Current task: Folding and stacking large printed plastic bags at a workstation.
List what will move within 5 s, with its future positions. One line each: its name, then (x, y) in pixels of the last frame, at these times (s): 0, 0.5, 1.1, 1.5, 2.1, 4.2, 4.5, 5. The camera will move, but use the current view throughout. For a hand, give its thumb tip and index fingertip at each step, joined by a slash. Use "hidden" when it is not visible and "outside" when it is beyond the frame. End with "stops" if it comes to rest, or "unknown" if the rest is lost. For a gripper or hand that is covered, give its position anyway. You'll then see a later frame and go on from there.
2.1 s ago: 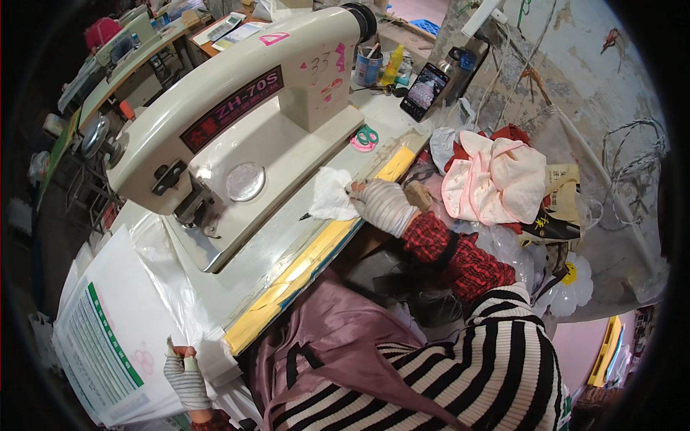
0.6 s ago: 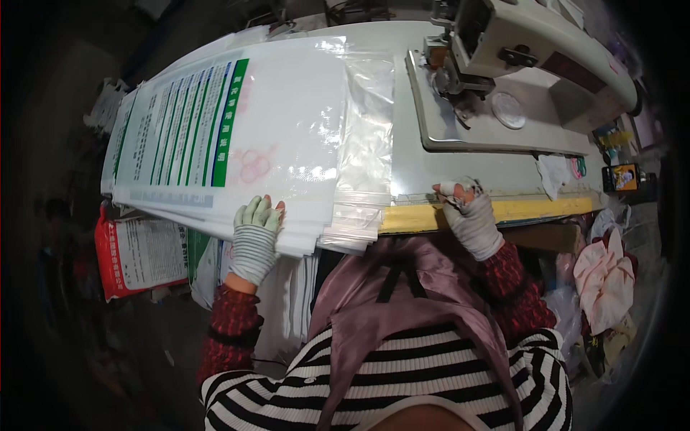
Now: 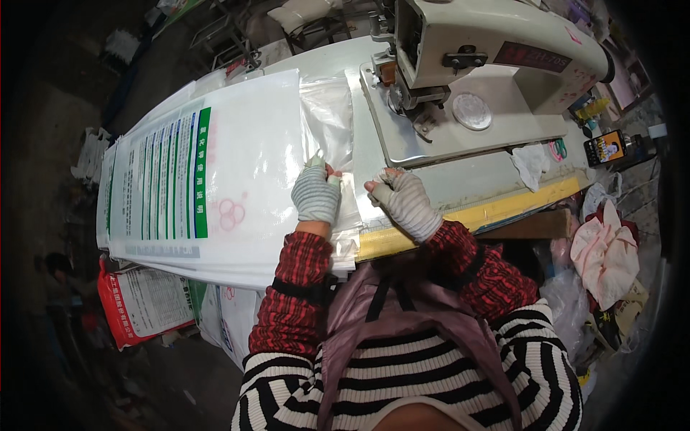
white plastic bag with green print: (210, 172) (208, 173) (205, 212) (223, 230) (220, 245) (220, 209) (284, 159) (259, 122)
left hand: (340, 177)/(326, 171) (304, 167)/(303, 174) (272, 236)/(265, 241) (233, 323)/(231, 321) (243, 353)/(235, 345) (104, 186)/(102, 170) (374, 97)/(363, 93) (328, 93)/(321, 92)
right hand: (371, 188)/(376, 195) (328, 165)/(335, 168) (291, 263)/(282, 252) (356, 173)/(367, 160) (331, 167)/(332, 161) (379, 275)/(379, 269) (446, 283)/(447, 254) (422, 225)/(416, 190)

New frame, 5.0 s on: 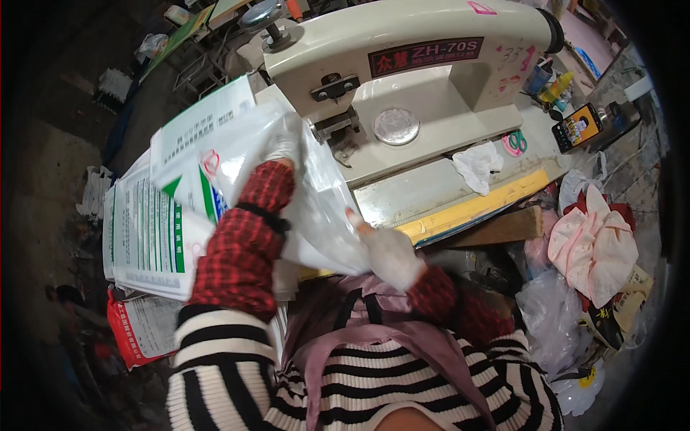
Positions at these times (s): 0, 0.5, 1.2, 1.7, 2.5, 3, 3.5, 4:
white plastic bag with green print: (232, 162) (246, 186) (255, 157) (262, 159) (251, 200) (236, 195) (244, 175) (241, 184)
left hand: (284, 131)/(280, 130) (291, 220)/(285, 201) (294, 279)/(295, 261) (287, 204)/(300, 203) (371, 306)/(367, 302) (369, 280)/(368, 274) (356, 263)/(354, 259) (298, 174)/(303, 172)
right hand: (363, 243)/(353, 211) (339, 204)/(340, 166) (341, 215)/(341, 184) (341, 198)/(342, 166) (347, 201)/(352, 170) (345, 195)/(345, 162) (353, 212)/(351, 177) (339, 244)/(350, 211)

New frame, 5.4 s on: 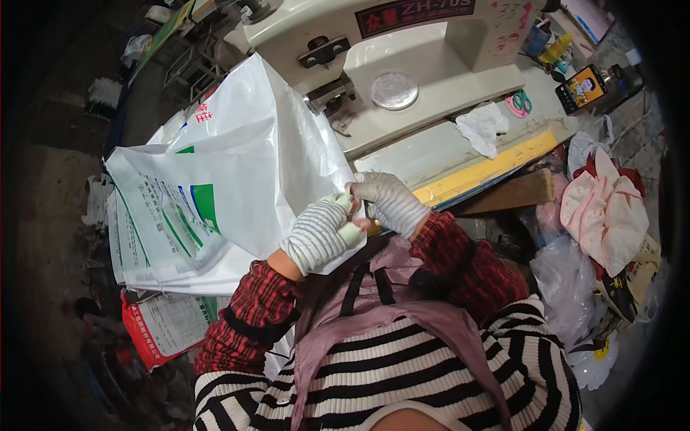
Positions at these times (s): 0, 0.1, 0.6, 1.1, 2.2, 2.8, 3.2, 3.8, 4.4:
white plastic bag with green print: (226, 178) (227, 176) (194, 145) (213, 166) (219, 182) (220, 182) (220, 185) (221, 188) (215, 194)
left hand: (360, 221)/(348, 205) (381, 263)/(353, 221) (336, 191)/(331, 188) (313, 170)/(307, 169) (308, 180)/(306, 176) (309, 176)/(306, 178) (310, 177)/(306, 179) (310, 179)/(305, 178) (322, 200)/(306, 173)
right hand: (348, 193)/(347, 198) (338, 192)/(341, 199) (328, 192)/(340, 184) (590, 125)/(590, 120) (602, 79)/(580, 55) (604, 92)/(583, 60) (603, 85)/(585, 63) (601, 83)/(584, 62) (522, 118)/(515, 100)

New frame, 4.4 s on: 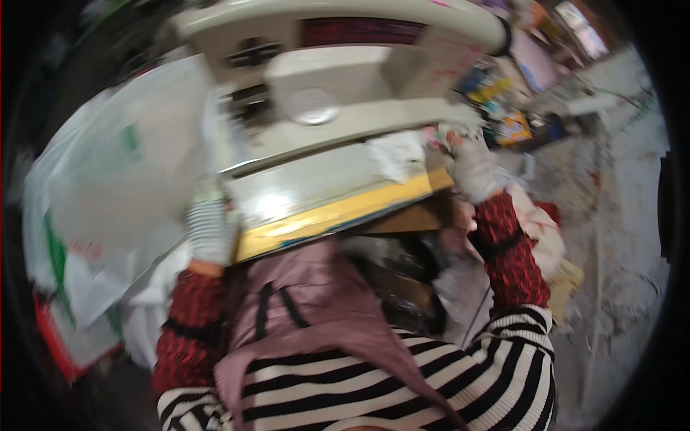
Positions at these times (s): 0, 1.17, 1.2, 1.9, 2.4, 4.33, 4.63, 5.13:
white plastic bag with green print: (124, 189) (59, 235) (63, 231) (90, 249) (114, 260) (138, 335) (121, 326) (121, 326)
left hand: (230, 210)/(217, 179) (56, 266)/(63, 257) (61, 265)/(68, 251) (130, 330)/(146, 302) (159, 355)/(166, 352) (135, 343)/(123, 342) (186, 224)/(182, 212) (334, 144)/(319, 101)
right hand: (447, 155)/(444, 136) (162, 276)/(160, 266) (168, 274)/(168, 265) (162, 370)/(132, 352) (199, 217)/(209, 198) (194, 301)/(193, 296) (233, 285)/(240, 287) (331, 136)/(330, 104)

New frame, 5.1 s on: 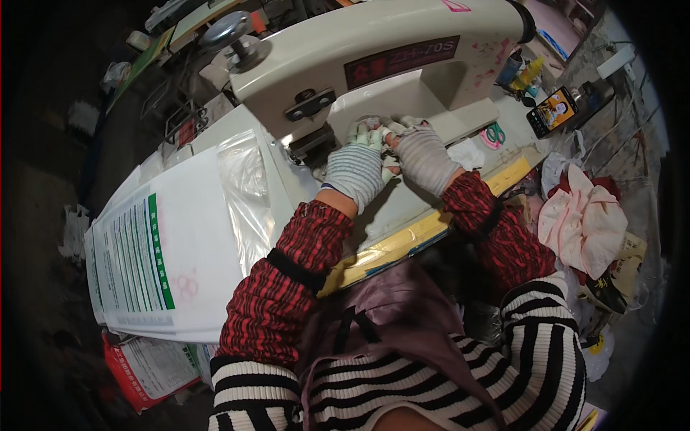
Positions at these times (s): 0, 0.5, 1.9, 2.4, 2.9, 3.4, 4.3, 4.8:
white plastic bag with green print: (167, 248) (167, 248) (172, 247) (172, 291) (181, 315) (185, 324) (194, 342) (176, 374)
left hand: (397, 169)/(373, 130) (384, 168)/(364, 129) (203, 244)/(201, 246) (214, 313)/(209, 319) (202, 374)/(201, 373) (211, 396)/(205, 389) (252, 401)/(246, 397) outside
right hand: (393, 161)/(384, 130) (387, 160)/(379, 128) (273, 226)/(282, 221) (245, 323)/(235, 315) (268, 223)/(267, 200) (246, 247)/(248, 248) (304, 301)/(292, 303) (281, 313)/(277, 315)

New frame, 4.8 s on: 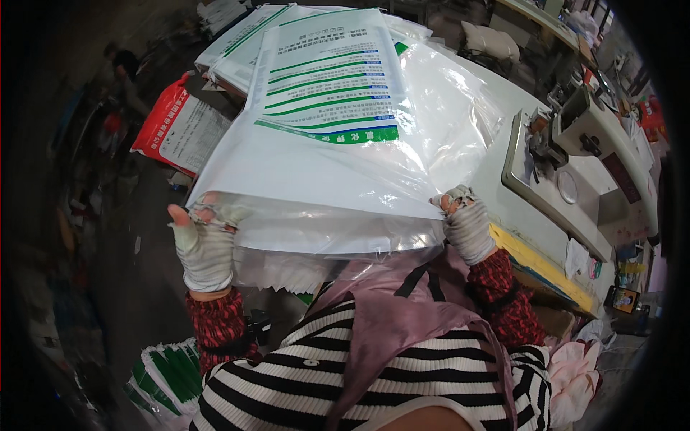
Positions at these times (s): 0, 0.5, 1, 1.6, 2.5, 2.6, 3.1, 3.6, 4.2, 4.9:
white plastic bag with green print: (318, 140) (415, 100) (448, 131) (461, 127) (480, 115) (473, 112) (477, 109) (491, 130) (492, 107) (462, 124)
left hand: (182, 216)/(218, 198) (388, 4)/(386, 5) (506, 138)/(501, 139) (437, 178)/(444, 175) (459, 224)/(455, 222) (446, 221)/(442, 214) (480, 251)/(496, 247) (475, 253)/(474, 248) (483, 235)/(480, 229) (486, 279)/(483, 276)
right hand: (446, 207)/(442, 205) (447, 235)/(447, 228) (486, 308)/(504, 280) (512, 182)/(517, 168) (497, 197)/(515, 175) (500, 195)/(509, 175) (480, 197)/(486, 185) (503, 200)/(515, 182) (512, 169)/(507, 173) (505, 194)/(519, 179)

